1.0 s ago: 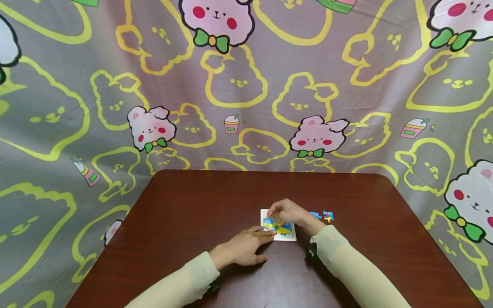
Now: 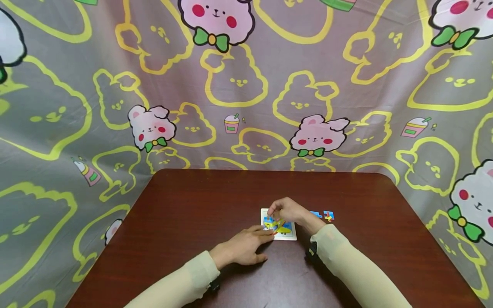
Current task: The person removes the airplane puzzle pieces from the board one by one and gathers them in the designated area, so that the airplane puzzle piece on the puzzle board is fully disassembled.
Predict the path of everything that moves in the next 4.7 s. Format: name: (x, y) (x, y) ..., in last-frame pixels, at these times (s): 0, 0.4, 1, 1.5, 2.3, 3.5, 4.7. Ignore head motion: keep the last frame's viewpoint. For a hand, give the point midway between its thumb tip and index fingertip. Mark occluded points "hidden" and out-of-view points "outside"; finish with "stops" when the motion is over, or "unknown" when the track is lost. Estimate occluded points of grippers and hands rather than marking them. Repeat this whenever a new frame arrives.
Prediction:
blue and yellow jigsaw piece: (269, 222) (269, 222) (269, 221) (276, 218) (296, 220) (301, 227) (302, 226)
right hand: (271, 217) (272, 219) (270, 218) (277, 215) (296, 217) (302, 221) (284, 215)

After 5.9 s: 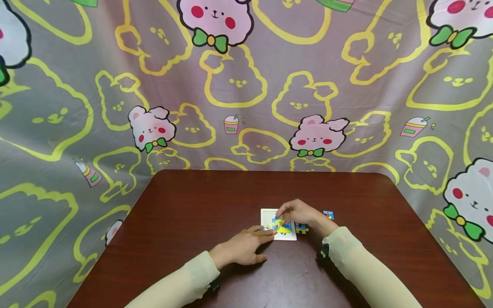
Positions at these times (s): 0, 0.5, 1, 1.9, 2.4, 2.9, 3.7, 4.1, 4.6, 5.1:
mostly yellow jigsaw piece: (278, 222) (278, 221) (278, 221) (277, 220) (280, 219) (290, 220) (309, 222) (314, 225) stops
right hand: (279, 218) (279, 217) (279, 218) (278, 218) (281, 214) (292, 214) (311, 216) (315, 219) stops

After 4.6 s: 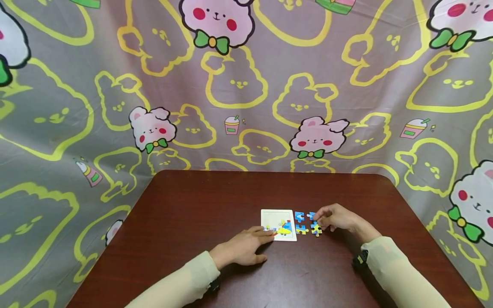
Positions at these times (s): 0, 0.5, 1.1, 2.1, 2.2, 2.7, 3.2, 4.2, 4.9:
blue jigsaw piece with yellow patch: (287, 225) (287, 225) (287, 225) (287, 225) (286, 225) (286, 224) (286, 224) (289, 223) (302, 221)
right hand: (316, 223) (315, 221) (299, 213) (287, 217) (287, 218) (287, 219) (285, 218) (290, 218) (303, 217)

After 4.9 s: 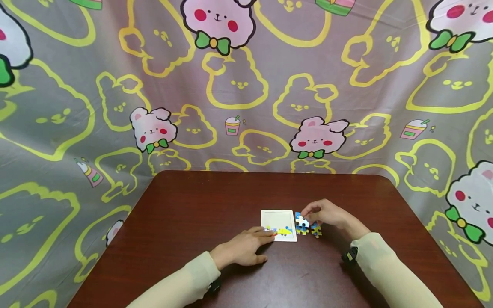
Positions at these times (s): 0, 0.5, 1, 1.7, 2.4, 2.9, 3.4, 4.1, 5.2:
blue jigsaw piece with yellow patch: (303, 222) (313, 222) (324, 226) (330, 230) stops
right hand: (304, 218) (316, 218) (325, 222) (331, 225) (331, 226) (333, 226) (331, 224) (315, 220) (291, 219)

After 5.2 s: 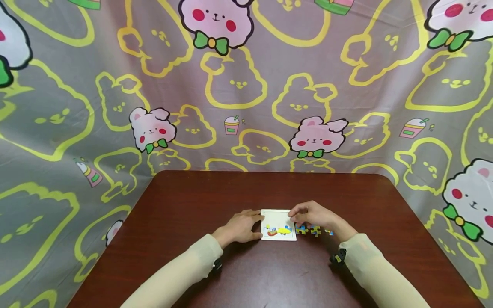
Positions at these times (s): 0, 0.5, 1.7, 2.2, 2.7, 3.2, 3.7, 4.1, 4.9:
right hand: (291, 219) (284, 220) (272, 227) stops

